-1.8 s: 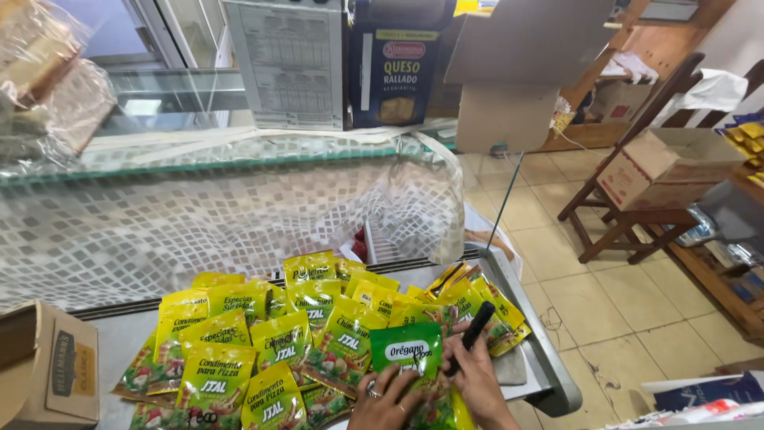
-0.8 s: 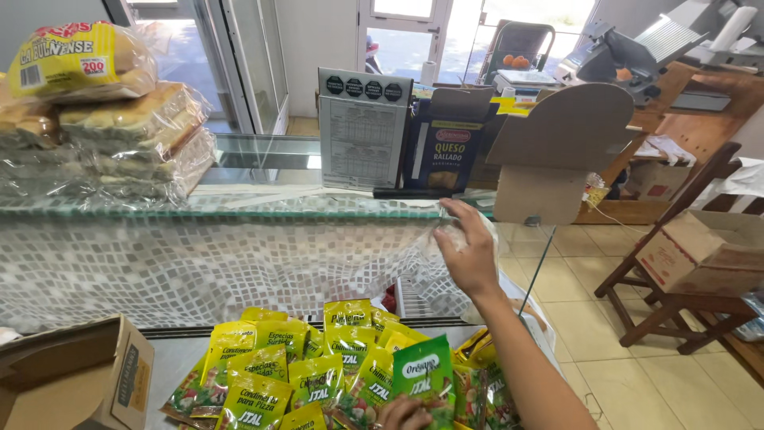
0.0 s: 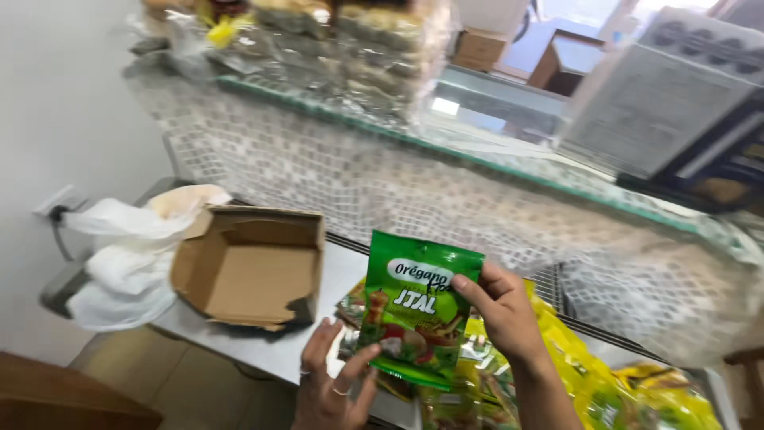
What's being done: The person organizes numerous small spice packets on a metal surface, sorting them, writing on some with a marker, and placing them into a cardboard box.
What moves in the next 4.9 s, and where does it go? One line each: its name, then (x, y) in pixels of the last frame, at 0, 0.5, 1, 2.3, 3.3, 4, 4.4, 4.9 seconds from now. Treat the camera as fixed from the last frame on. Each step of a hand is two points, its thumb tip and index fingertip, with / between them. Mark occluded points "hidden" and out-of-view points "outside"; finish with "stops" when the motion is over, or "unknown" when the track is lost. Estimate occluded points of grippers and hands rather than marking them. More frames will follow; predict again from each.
green oregano packet: (418, 308) (248, 218) (258, 230) (264, 224) stops
shallow open cardboard box: (251, 269) (273, 281) (282, 292) (274, 274) (274, 274) (274, 274) (274, 274) (280, 276)
yellow-green pimienta packet: hidden hidden hidden (402, 350) (269, 265) (268, 259) (258, 256) (260, 235)
yellow-green especias surtidas packet: (425, 304) (425, 304) (425, 304) (425, 304) (425, 304) (415, 318) (402, 284) (261, 264)
left hand: (345, 353)/(331, 334) (199, 294)/(197, 257) (222, 307)/(218, 272) (383, 365)/(380, 324) (248, 249)/(245, 244) (245, 239)/(242, 224) (236, 235)/(235, 210) (222, 294)/(206, 249)
right hand: (466, 271)/(461, 268) (271, 217)/(268, 208) (290, 231)/(290, 192) (424, 344)/(424, 343) (457, 348)/(454, 329) (406, 309)/(446, 291) (414, 282)/(416, 279) (260, 265)/(284, 249)

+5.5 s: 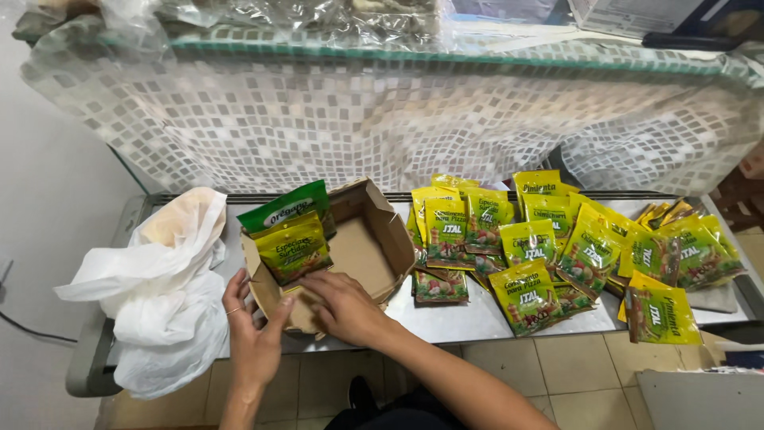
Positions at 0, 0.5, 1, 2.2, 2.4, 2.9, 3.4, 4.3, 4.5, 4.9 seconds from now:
yellow-green pizza seasoning packet: (448, 231) (448, 231) (448, 231) (482, 230) (451, 241) (313, 244) (288, 248) (289, 243) (289, 243) hidden
yellow-green especias surtidas packet: (483, 220) (483, 220) (480, 222) (526, 217) (487, 244) (334, 274) (299, 272) (295, 265) stops
left hand: (285, 300)/(240, 272) (433, 336)/(412, 303) (480, 285)/(460, 265) (460, 238)/(457, 235) (439, 247)/(439, 241) (297, 292)/(266, 276) (305, 314)/(274, 284) (302, 317)/(266, 284) (309, 320)/(259, 286) (317, 311)/(245, 306)
right hand: (317, 308)/(302, 282) (503, 214)/(519, 202) (476, 227)/(480, 195) (527, 204)/(527, 202) (483, 227)/(476, 213) (336, 248)/(337, 222) (318, 296)/(324, 238) (317, 294)/(331, 249) (352, 308)/(351, 295) (444, 224)/(468, 212)

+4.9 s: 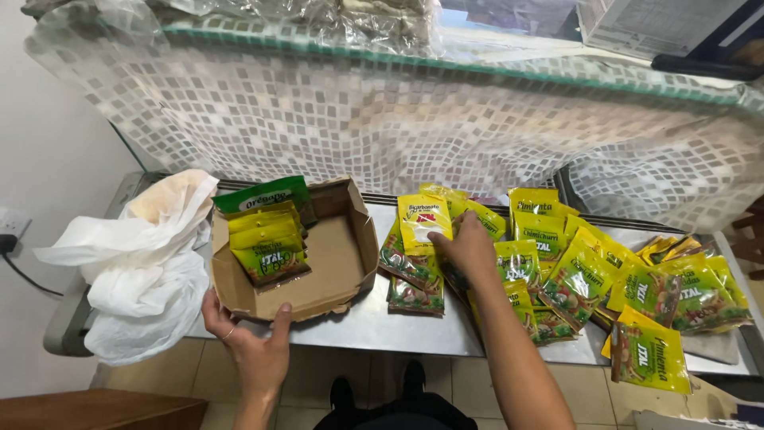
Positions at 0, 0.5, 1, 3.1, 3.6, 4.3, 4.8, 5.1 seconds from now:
black marker: (704, 68) (704, 68) (704, 68) (704, 68) (704, 68) (704, 68) (693, 93) (574, 303)
shallow open cardboard box: (294, 254) (295, 249) (308, 253) (335, 252) stops
yellow bicarbonato packet: (425, 223) (438, 222) (273, 259) (289, 261) stops
left hand: (281, 307)/(209, 294) (283, 309)/(244, 293) (290, 317)/(244, 295) (408, 359)/(395, 327) (451, 327)/(446, 285) (460, 310)/(460, 296) (464, 321)/(463, 314) (528, 336)/(516, 292)
right hand: (431, 235)/(459, 225) (448, 243)/(452, 239) (301, 273)/(302, 260) (456, 261)/(439, 229) (440, 266)/(440, 245) (690, 121)/(717, 70) (686, 100)/(699, 82) (532, 321)/(542, 307)

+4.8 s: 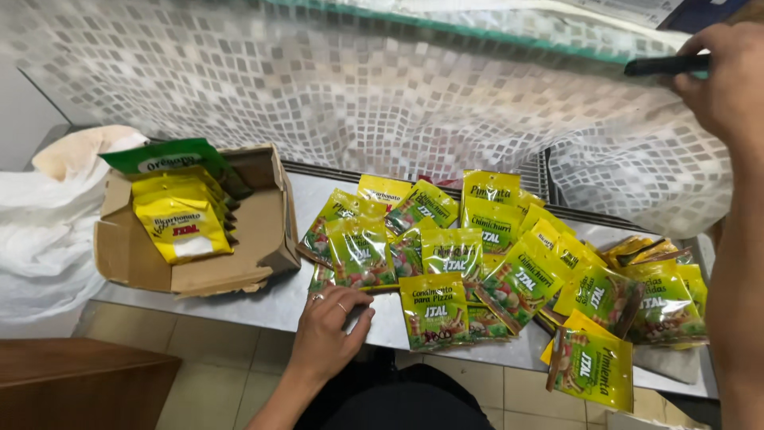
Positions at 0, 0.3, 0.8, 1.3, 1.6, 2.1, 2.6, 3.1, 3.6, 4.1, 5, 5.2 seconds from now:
black marker: (674, 64) (460, 306) (443, 319) (380, 254) (380, 266) (385, 274) (380, 271) (367, 288) (367, 288) (373, 281) (392, 267) (392, 273)
black marker cap: hidden hidden (359, 346) (312, 302) (316, 310) (312, 305) (308, 300) (315, 304) (314, 305) (314, 304) (312, 305) (309, 311)
yellow-green especias surtidas packet: (361, 252) (361, 252) (361, 252) (361, 252) (355, 256) (349, 268) (343, 276) stops
left hand: (370, 311)/(369, 304) (416, 337)/(412, 286) (398, 360)/(374, 362) (333, 292)/(322, 277) (342, 294)/(336, 295) (333, 298)/(329, 290) (336, 290)/(331, 278) (339, 294)/(337, 279) (338, 292)/(336, 278) (338, 292)/(335, 277) (339, 295)/(330, 278) (336, 300)/(327, 281)
right hand: (667, 74)/(684, 51) (412, 322)/(427, 308) (394, 328)/(414, 337) (354, 260)/(359, 251) (352, 265)/(351, 254) (354, 274)/(359, 266) (353, 274)/(352, 260) (337, 292)/(334, 279) (338, 289)/(335, 279) (343, 284)/(342, 275) (373, 272)/(370, 263) (346, 296)/(344, 284)

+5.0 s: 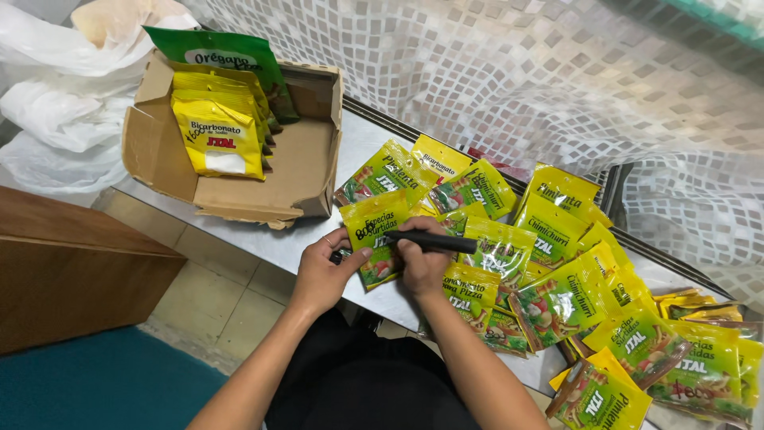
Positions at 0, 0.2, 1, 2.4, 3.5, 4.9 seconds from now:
black marker: (430, 240) (430, 248) (389, 268) (433, 302) (401, 220) (388, 161)
black marker cap: (338, 256) (333, 261) (331, 266) (373, 314) hidden hidden
yellow-green especias surtidas packet: (378, 238) (378, 239) (377, 240) (375, 263) (377, 263) (242, 163)
left hand: (368, 253)/(363, 233) (364, 258)/(358, 235) (356, 268)/(358, 242) (392, 332)/(401, 295) (370, 296)/(355, 284) (198, 212)/(203, 203)
right hand: (410, 240)/(408, 230) (377, 258)/(378, 245) (361, 260)/(357, 254) (424, 290)/(407, 305) (394, 241)/(396, 236) (302, 200)/(303, 180)

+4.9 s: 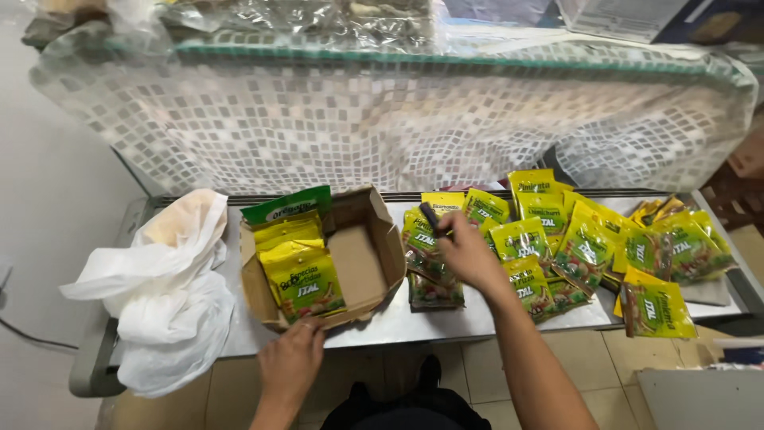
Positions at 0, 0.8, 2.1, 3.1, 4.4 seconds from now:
black marker: (432, 221) (419, 306) (577, 292) (481, 301) (488, 293)
black marker cap: hidden hidden (393, 259) (392, 310) (389, 307)
yellow-green especias surtidas packet: (303, 285) (277, 301) stops
yellow-green pimienta packet: (423, 238) (423, 238) (435, 248) (435, 300) (436, 304)
left hand: (285, 345)/(286, 335) (408, 377)/(415, 340) (423, 275)/(402, 271) (425, 305)/(404, 301) (433, 307)/(405, 303)
right hand: (387, 279)/(377, 266) (389, 360)/(415, 357) (531, 293)/(543, 289) (458, 301)/(455, 293) (459, 298)/(450, 289)

